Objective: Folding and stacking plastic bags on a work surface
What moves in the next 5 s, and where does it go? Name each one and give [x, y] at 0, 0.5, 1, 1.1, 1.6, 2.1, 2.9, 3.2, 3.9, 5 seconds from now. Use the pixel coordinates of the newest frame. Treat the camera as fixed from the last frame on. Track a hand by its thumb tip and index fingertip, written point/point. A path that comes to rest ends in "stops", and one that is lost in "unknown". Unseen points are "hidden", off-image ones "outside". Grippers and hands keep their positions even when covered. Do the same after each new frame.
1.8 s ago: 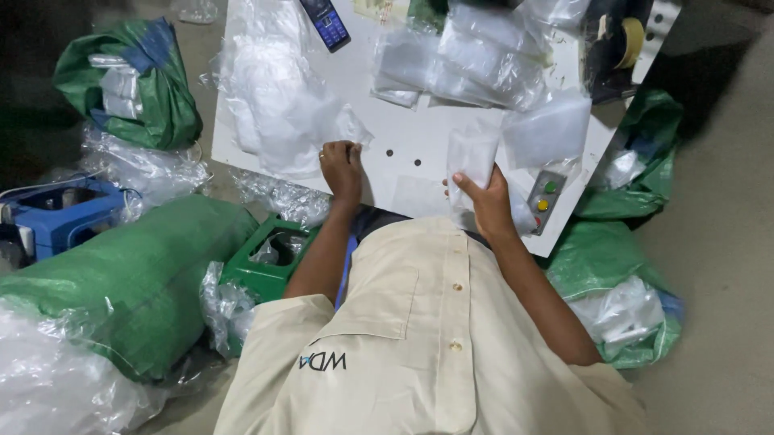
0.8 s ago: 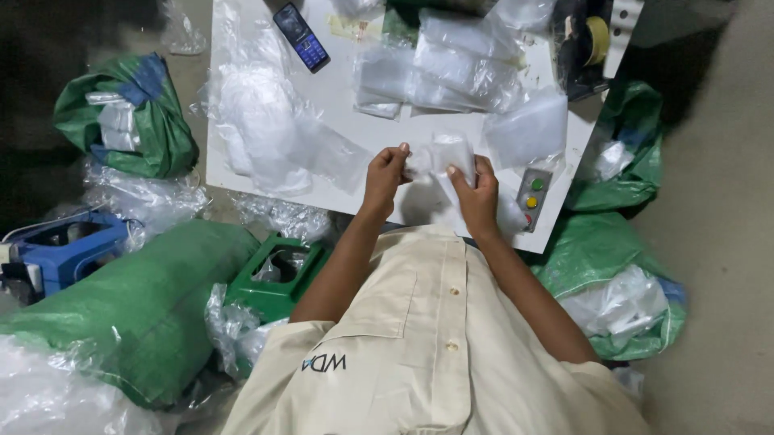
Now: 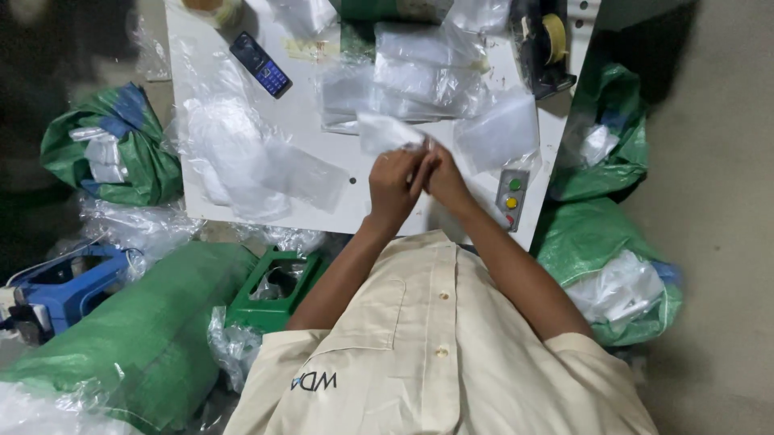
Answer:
folded bundle of plastic bags: [389, 133] [415, 46] [415, 46] [415, 46] [415, 46] [415, 46] [415, 46] [415, 46] [415, 46] hidden
folded bundle of plastic bags: [497, 133] [483, 144] [432, 183] [435, 183] [418, 185] [406, 171] [408, 197] [413, 178] [406, 196] [380, 67]
narrow folded bundle of plastic bags: [484, 205] [484, 205] [484, 205] [484, 205] [484, 205] [484, 205] [484, 205] [484, 205] [484, 205] [467, 210]
clear plastic sleeve: [394, 134] [415, 46] [415, 46] [415, 46] [415, 46] [415, 46] [415, 46] [415, 46] [415, 46] hidden
clear plastic sleeve: [308, 178] [308, 178] [308, 178] [308, 178] [305, 176] [377, 198] [387, 191] [399, 192] [405, 197] [380, 67]
left hand: [433, 158]/[428, 156] [432, 169]/[430, 168] [424, 166]/[427, 165] [386, 166]/[382, 172] [327, 179]/[323, 184] [362, 180]/[365, 187] [352, 164]/[365, 175] [372, 153]/[379, 163] [395, 175]/[394, 177] [322, 171]/[313, 167]
right hand: [419, 157]/[420, 164] [493, 143]/[506, 136] [406, 195]/[421, 184] [417, 192]/[428, 183] [404, 197]/[421, 191] [394, 186]/[408, 181] [416, 210]/[415, 200] [409, 193]/[416, 189] [404, 196]/[407, 177] [471, 223]/[492, 200]

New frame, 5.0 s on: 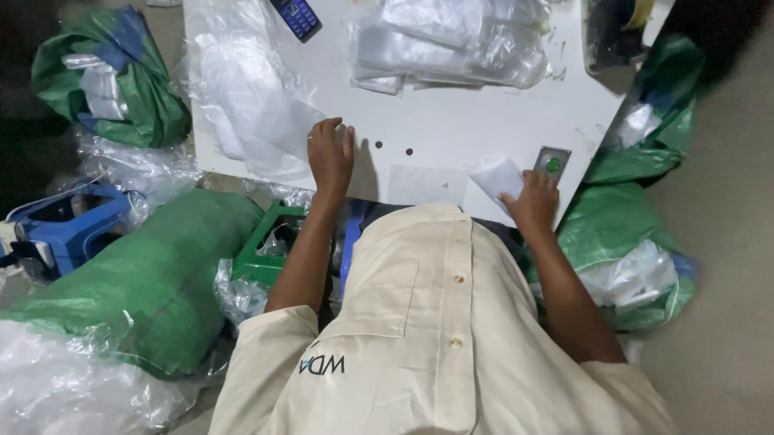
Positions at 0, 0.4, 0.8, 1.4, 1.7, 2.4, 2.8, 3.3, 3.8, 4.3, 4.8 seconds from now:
narrow folded bundle of plastic bags: [498, 184] [467, 155] [507, 128] [541, 131] stops
bundle of plastic bags: hidden hidden hidden hidden outside [576, 60] [553, 105] [456, 220] [450, 165] [451, 165] [478, 173]
bundle of plastic bags: hidden hidden hidden hidden outside [412, 59] [442, 132] [428, 122] stops
left hand: [349, 127]/[340, 122] [461, 154]/[470, 166] [355, 134]/[356, 136] outside outside [408, 95]/[394, 65] [429, 116]/[396, 99] [431, 213]/[418, 242] [425, 172]/[392, 146] [390, 140]/[391, 141] [308, 136]/[313, 146]
right hand: [499, 197]/[525, 174] [446, 159]/[463, 166] [488, 139]/[499, 137] [560, 54]/[570, 48] outside [583, 61]/[623, 65] [536, 103]/[584, 86] [468, 206]/[461, 190] [458, 164]/[463, 151] [439, 167]/[445, 155] [461, 170]/[474, 150]

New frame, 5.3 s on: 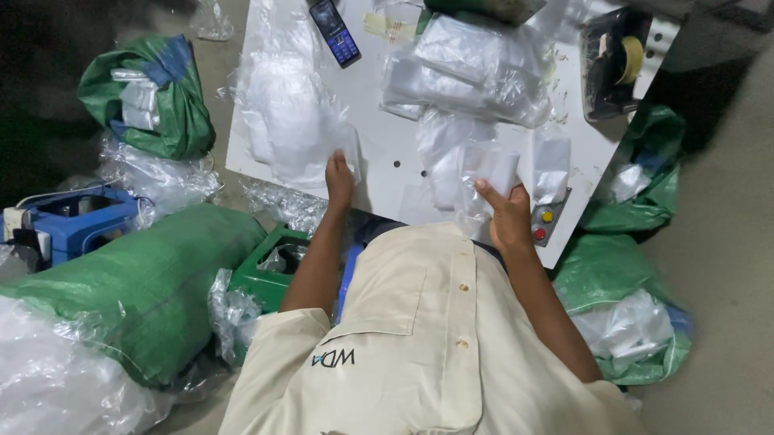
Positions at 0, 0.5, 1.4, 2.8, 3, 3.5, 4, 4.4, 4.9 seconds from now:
bundle of plastic bags: [487, 181] [467, 181] [454, 191] [484, 185] [490, 181] [518, 184] [488, 82] [480, 56] [480, 56]
bundle of plastic bags: [447, 151] [447, 151] [447, 151] [447, 151] [447, 151] [447, 151] [447, 151] [450, 155] [465, 198]
clear plastic sleeve: [339, 147] [360, 155] [445, 182] [483, 185] [490, 181] [517, 184] [488, 82] [480, 56] [480, 56]
left hand: [339, 152]/[347, 156] [374, 156]/[364, 165] [433, 155]/[439, 164] [519, 214]/[515, 212] [495, 200]/[498, 194] [454, 193]/[453, 193] [421, 173]/[412, 168] [452, 167]/[425, 168] [463, 224]/[451, 207]
right hand: [475, 180]/[491, 166] [459, 184]/[473, 173] [451, 185]/[456, 170] [486, 212]/[481, 222] [493, 194]/[486, 203] [531, 192]/[542, 190] [517, 96]/[529, 83] [464, 160]/[493, 155] [470, 213]/[472, 195]

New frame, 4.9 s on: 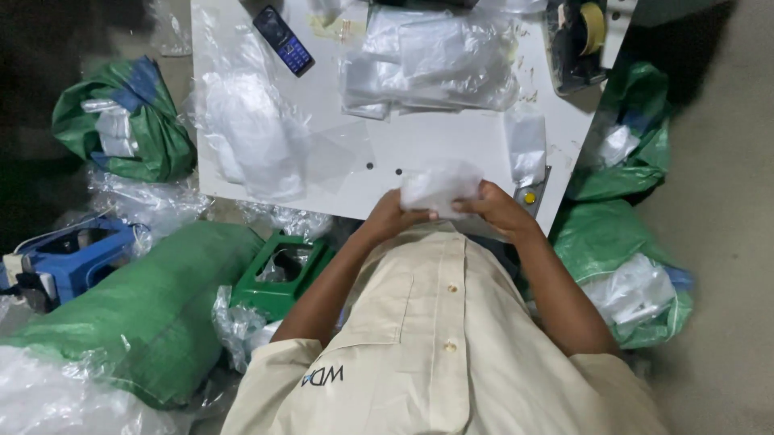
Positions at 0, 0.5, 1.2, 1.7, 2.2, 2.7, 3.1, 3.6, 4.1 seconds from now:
bundle of plastic bags: [439, 191] [434, 181] [450, 187] [407, 195] [473, 193] [480, 194] [469, 190] [423, 190] [467, 178]
clear plastic sleeve: [339, 147] [339, 147] [329, 161] [338, 145] [338, 145] [331, 137] [352, 161] [403, 178] [395, 139]
left hand: [440, 219]/[427, 201] [420, 181]/[389, 164] [313, 155]/[315, 165] [390, 166]/[390, 164] [351, 172]/[351, 174] [338, 165]/[333, 164] [339, 154]/[334, 166] [417, 170]/[419, 169] [374, 138]/[375, 144]
right hand: [447, 205]/[448, 185] [439, 184]/[449, 193] [440, 184]/[451, 172] [407, 190]/[416, 183] [466, 184]/[474, 182] [470, 184]/[479, 180] [460, 182]/[469, 179] [417, 186]/[428, 175] [459, 173]/[469, 169]

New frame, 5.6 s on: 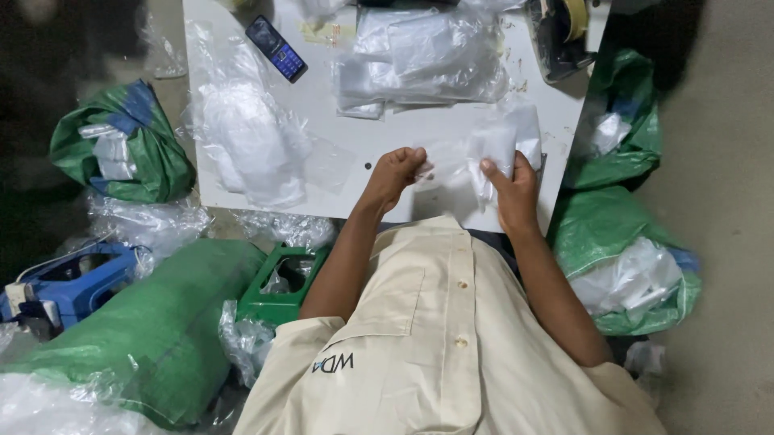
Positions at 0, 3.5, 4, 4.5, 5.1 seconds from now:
narrow folded bundle of plastic bags: [525, 130] [525, 130] [525, 130] [525, 130] [459, 163]
bundle of plastic bags: [490, 163] [408, 38] stops
left hand: [427, 149]/[421, 163] [407, 102]/[404, 73] [402, 95]/[399, 72] [407, 115]/[402, 95] [461, 151]/[456, 158]

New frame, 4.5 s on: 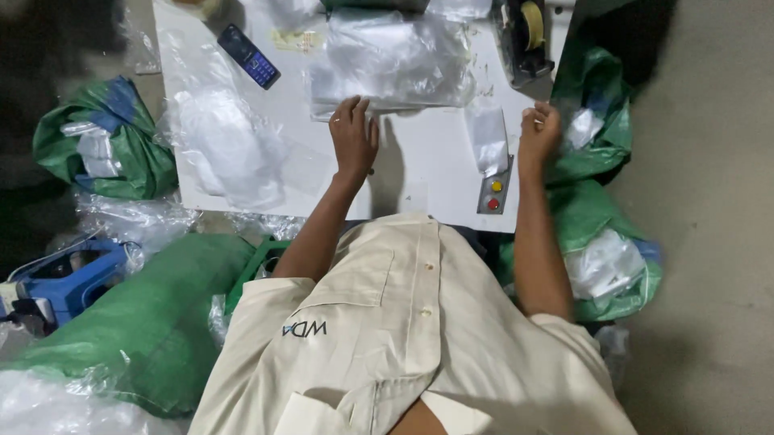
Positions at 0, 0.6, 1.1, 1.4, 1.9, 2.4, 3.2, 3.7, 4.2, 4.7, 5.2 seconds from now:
narrow folded bundle of plastic bags: [487, 140] [426, 162] [405, 169] [394, 171] [397, 178] [378, 180] [430, 156] [479, 128] [467, 134] stops
bundle of plastic bags: hidden hidden hidden hidden hidden hidden hidden hidden outside [312, 56] [385, 146]
bundle of plastic bags: hidden hidden hidden hidden hidden hidden hidden hidden outside [494, 85] [481, 117]
clear plastic sleeve: hidden [299, 169] [299, 169] [309, 169] [340, 177] [372, 176] [430, 156] [479, 126] [463, 124] [463, 124] hidden
left hand: [373, 120]/[367, 101] [426, 153]/[423, 158] [329, 162]/[316, 166] [295, 161]/[296, 169] [304, 154]/[317, 157] [367, 165]/[367, 166] [427, 148]/[423, 146] [319, 66]/[328, 66] outside/[281, 8] [316, 79]/[288, 61] [375, 126]/[349, 111]
right hand: [522, 112]/[539, 104] [422, 163]/[435, 159] [397, 179]/[407, 161] [392, 176]/[398, 163] [387, 182]/[397, 164] [373, 183]/[381, 166] [425, 166]/[426, 165] [508, 134]/[512, 120] outside [501, 92]/[534, 95] [473, 132]/[498, 127]

